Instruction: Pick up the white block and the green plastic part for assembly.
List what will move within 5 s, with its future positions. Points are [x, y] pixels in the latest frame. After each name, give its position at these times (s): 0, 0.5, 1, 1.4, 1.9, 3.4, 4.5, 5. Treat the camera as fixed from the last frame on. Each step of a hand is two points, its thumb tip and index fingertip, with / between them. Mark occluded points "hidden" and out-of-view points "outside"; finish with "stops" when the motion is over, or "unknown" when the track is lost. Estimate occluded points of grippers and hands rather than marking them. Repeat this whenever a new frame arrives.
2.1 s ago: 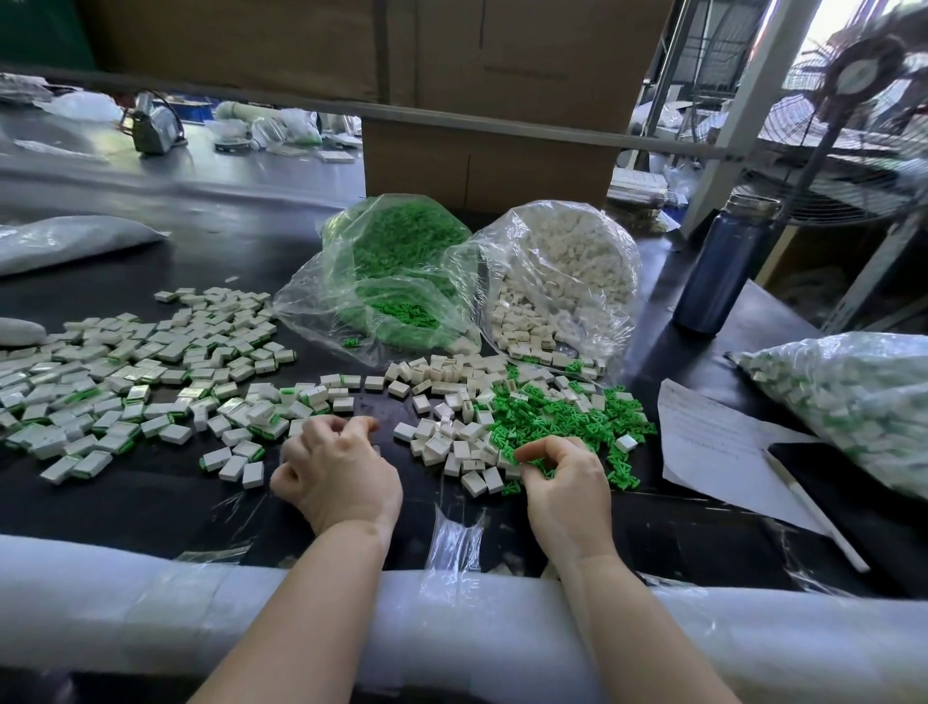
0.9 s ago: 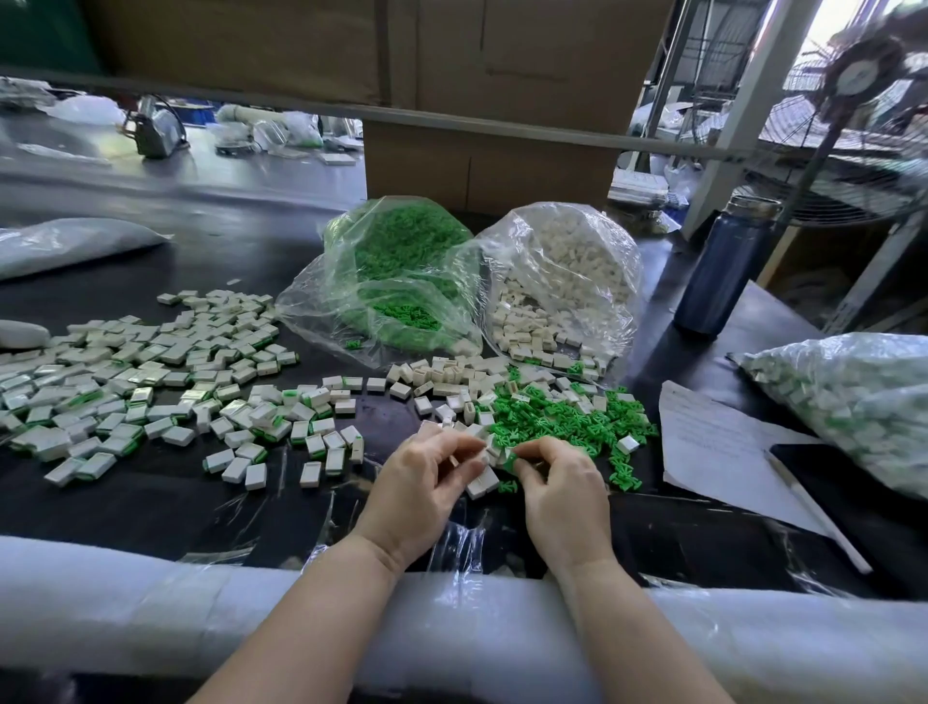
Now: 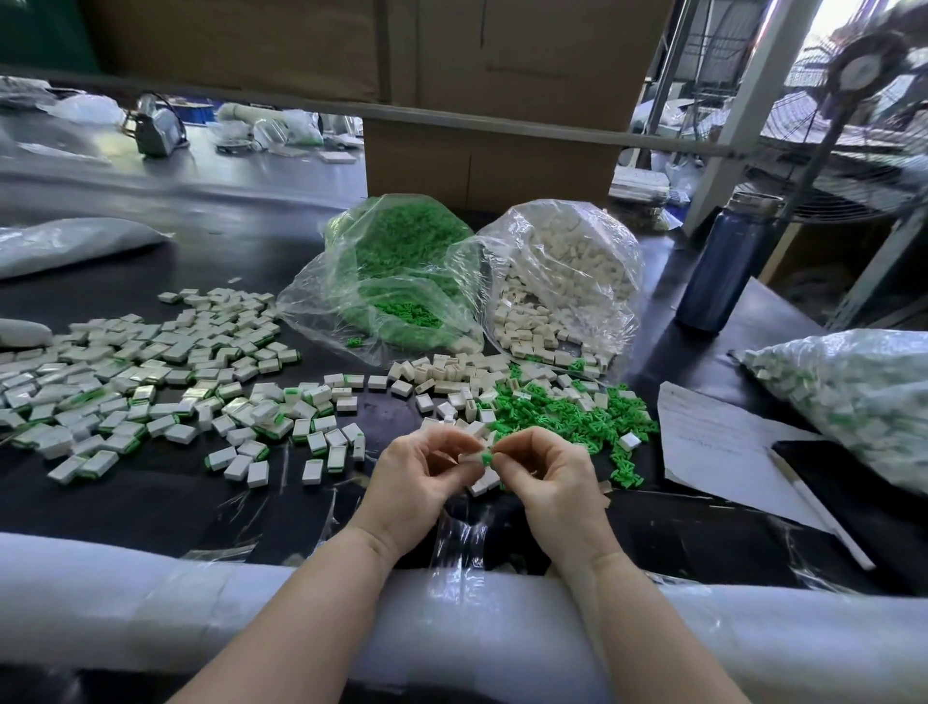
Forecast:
white block: [473, 457] [481, 469] [479, 466] [481, 463] hidden [483, 473] stops
small green plastic part: [487, 457] [487, 457] [487, 457] [487, 457] hidden [490, 469] [489, 483] [487, 471]
left hand: [484, 466]/[484, 449] [483, 478]/[492, 470] [488, 480]/[491, 457] [477, 452]/[486, 465] [484, 470]/[489, 485] [486, 472]/[494, 479] [489, 477]/[496, 473] [493, 481]/[491, 457]
right hand: [486, 457]/[487, 455] [486, 472]/[486, 464] [491, 464]/[491, 460] [486, 453]/[487, 465] [482, 469]/[489, 489] [488, 465]/[486, 476] [485, 475]/[491, 490] [490, 461]/[492, 465]

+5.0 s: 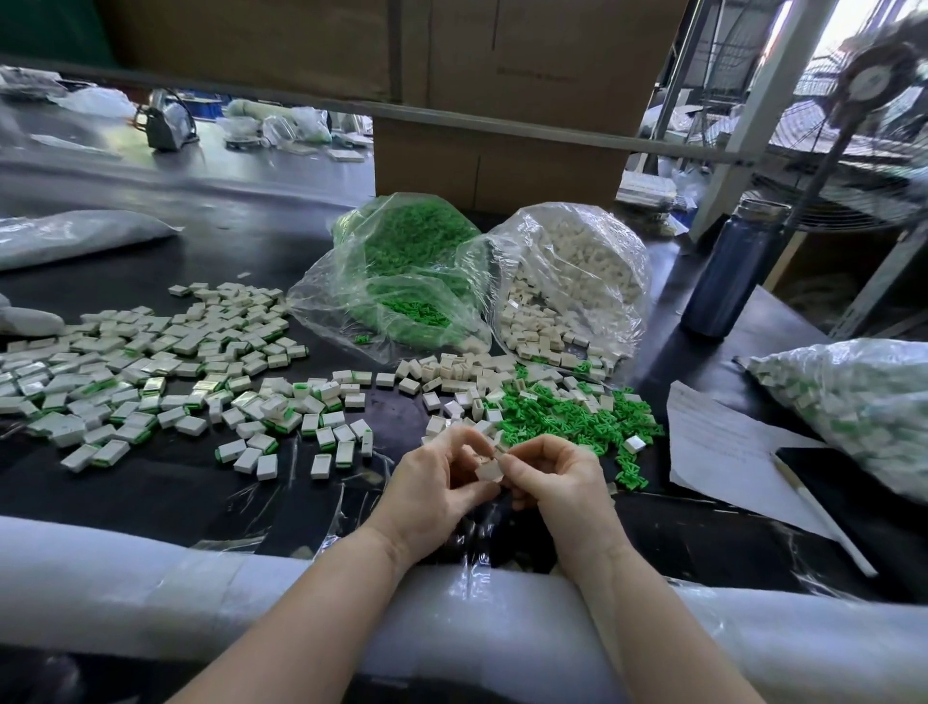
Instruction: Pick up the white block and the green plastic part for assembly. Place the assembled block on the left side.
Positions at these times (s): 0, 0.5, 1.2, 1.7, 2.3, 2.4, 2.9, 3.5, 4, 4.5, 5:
white block: [489, 469] [488, 462] [477, 466] hidden hidden hidden hidden [484, 457] [433, 426] [403, 435] [374, 445]
small green plastic part: [494, 470] [492, 459] [484, 464] hidden hidden hidden hidden [490, 456] [441, 425] hidden hidden
left hand: [499, 480]/[498, 456] [486, 456]/[496, 456] [483, 473]/[496, 461] [505, 476]/[509, 464] [500, 477]/[512, 466] [498, 478]/[512, 467] [498, 483]/[509, 475] [497, 461]/[502, 455] [437, 432]/[444, 414] [396, 442]/[393, 418] [488, 475]/[478, 453]
right hand: [497, 459]/[499, 464] [492, 463]/[493, 468] [485, 468]/[485, 468] [481, 454]/[461, 453] [479, 462]/[471, 470] [477, 465]/[466, 474] [482, 467]/[471, 481] [494, 450]/[488, 448] [509, 442]/[512, 456] [513, 465]/[509, 463] [505, 470]/[501, 462]

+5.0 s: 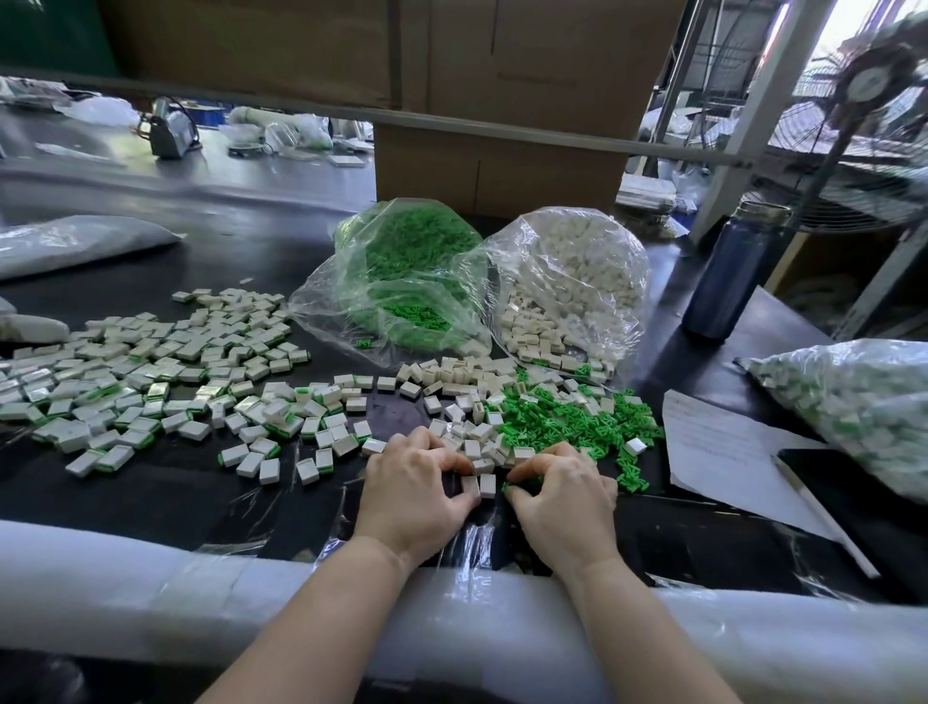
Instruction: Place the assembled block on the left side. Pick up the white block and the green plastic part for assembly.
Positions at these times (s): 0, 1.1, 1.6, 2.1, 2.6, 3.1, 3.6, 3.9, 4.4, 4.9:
white block: [470, 485] [479, 462] [483, 467] [488, 479] [487, 475] [482, 463] [481, 463] [482, 463] [487, 478] [490, 481]
left hand: [489, 478]/[479, 456] [482, 469]/[490, 458] [485, 472]/[486, 462] [483, 480]/[500, 477] [484, 466]/[495, 468] [488, 464]/[496, 463] [481, 459]/[488, 461] [485, 459]/[487, 459] [488, 469]/[496, 475] [494, 484]/[505, 489]
right hand: [506, 473]/[502, 465] [497, 457]/[492, 454] [489, 470]/[486, 466] [487, 485]/[490, 475] [489, 471]/[493, 466] [495, 453]/[492, 470] [483, 469]/[484, 468] [488, 468]/[489, 471] [485, 482]/[499, 471] [484, 493]/[498, 484]

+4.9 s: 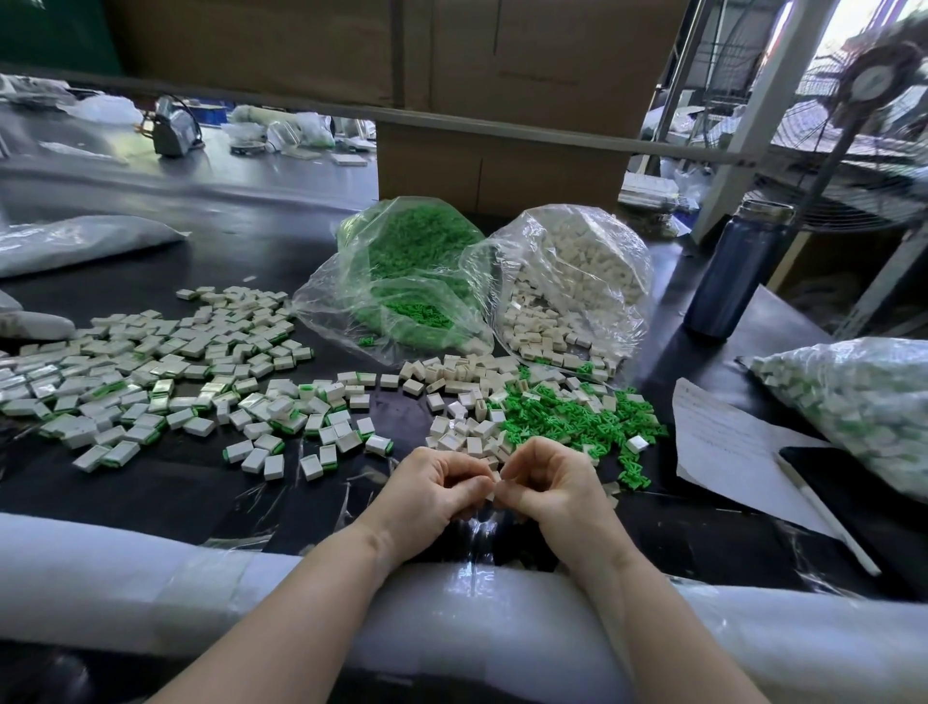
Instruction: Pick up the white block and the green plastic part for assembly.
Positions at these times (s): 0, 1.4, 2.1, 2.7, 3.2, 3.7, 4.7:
left hand: [496, 481]/[507, 485] [493, 473]/[499, 472] [495, 477]/[502, 480] [495, 476]/[497, 475] [490, 460]/[502, 460] [497, 483]/[499, 460] [489, 481]/[502, 471]
right hand: [486, 489]/[501, 480] [494, 471]/[494, 483] [495, 475]/[494, 488] [493, 477]/[498, 491] [492, 462]/[499, 470] [492, 459]/[489, 451] [480, 472]/[470, 472]

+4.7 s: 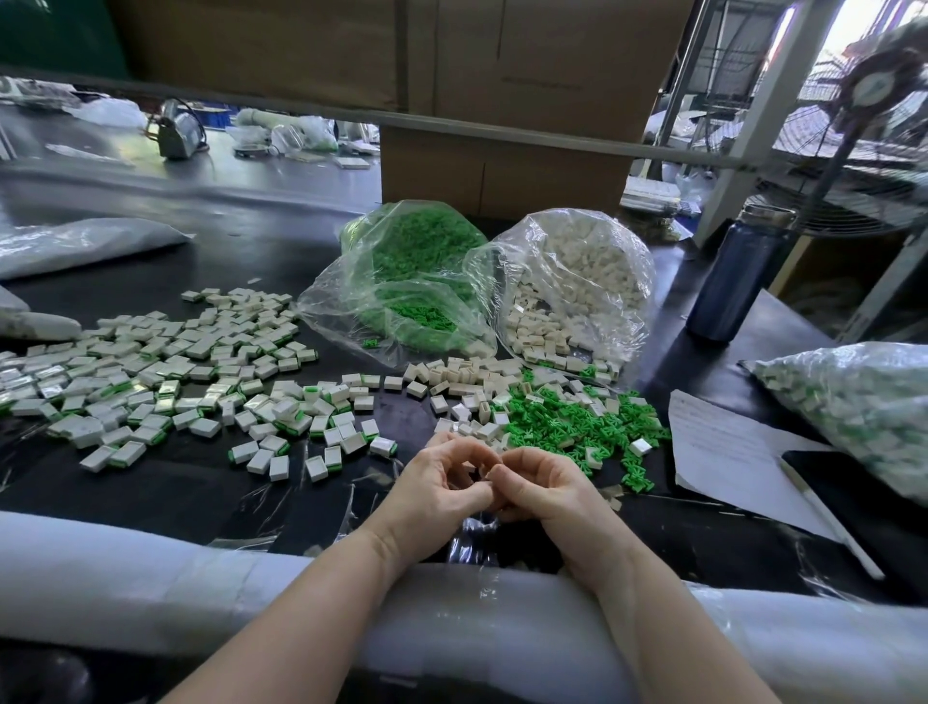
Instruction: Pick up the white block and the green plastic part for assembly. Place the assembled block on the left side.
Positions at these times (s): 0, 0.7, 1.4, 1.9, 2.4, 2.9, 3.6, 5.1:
white block: hidden hidden hidden [485, 471] [400, 434] [391, 437] [379, 442] [379, 442]
small green plastic part: hidden hidden hidden [492, 468] [410, 434] [403, 438] [392, 443] [392, 443]
white block: [498, 488] [498, 488] [498, 488] [498, 488] [498, 488] [498, 488] [494, 496] [468, 467]
left hand: [493, 483]/[507, 473] [502, 495]/[515, 482] [506, 478]/[508, 470] [496, 472]/[497, 469] [403, 432]/[412, 416] [417, 445]/[400, 408] [505, 480]/[510, 460] [473, 464]/[486, 462]
right hand: [484, 474]/[475, 474] [486, 478]/[469, 482] [489, 457]/[467, 471] [491, 468]/[493, 468] [505, 456]/[511, 463] [526, 455]/[527, 463] [541, 463]/[548, 454] [505, 465]/[500, 460]

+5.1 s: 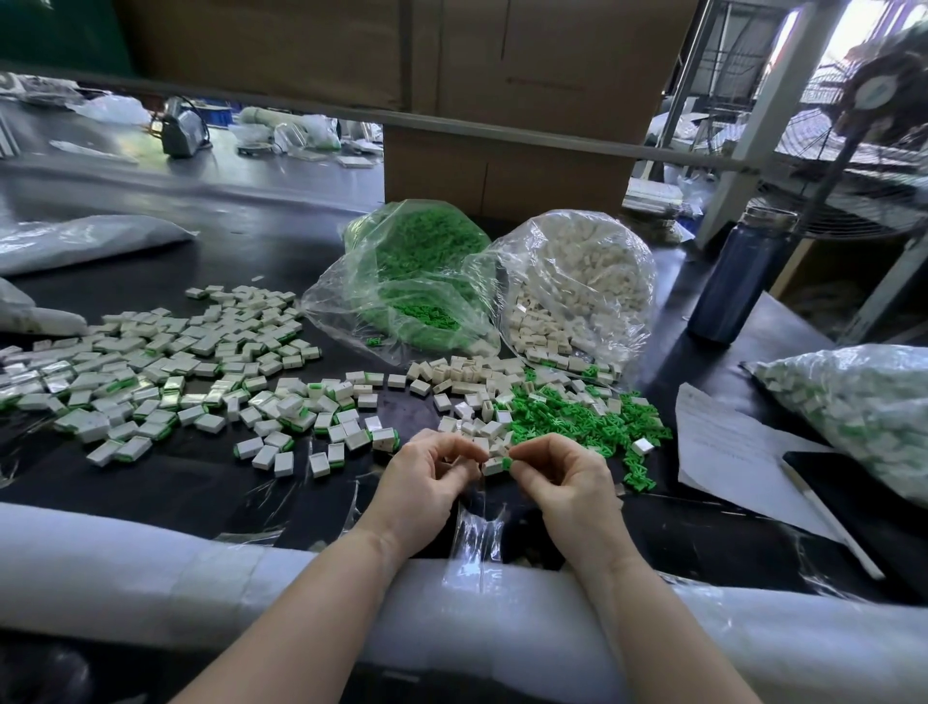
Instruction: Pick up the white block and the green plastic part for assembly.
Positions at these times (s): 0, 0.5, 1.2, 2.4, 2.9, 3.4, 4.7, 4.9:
white block: [473, 464] [487, 471] [493, 486] [489, 469] [490, 474] [490, 484] stops
small green plastic part: [506, 463] [500, 464] hidden [496, 466] [497, 471] [494, 484] [497, 474] [497, 482]
left hand: [476, 462]/[490, 459] [494, 477]/[494, 467] [495, 484]/[503, 482] [489, 460]/[494, 472] [490, 468]/[492, 473] [492, 479]/[499, 482] [492, 471]/[499, 475] [493, 480]/[500, 485]
right hand: [508, 463]/[503, 457] [500, 465]/[499, 458] [495, 491]/[499, 481] [496, 470]/[495, 469] [494, 468]/[497, 476] [494, 476]/[494, 491] stops

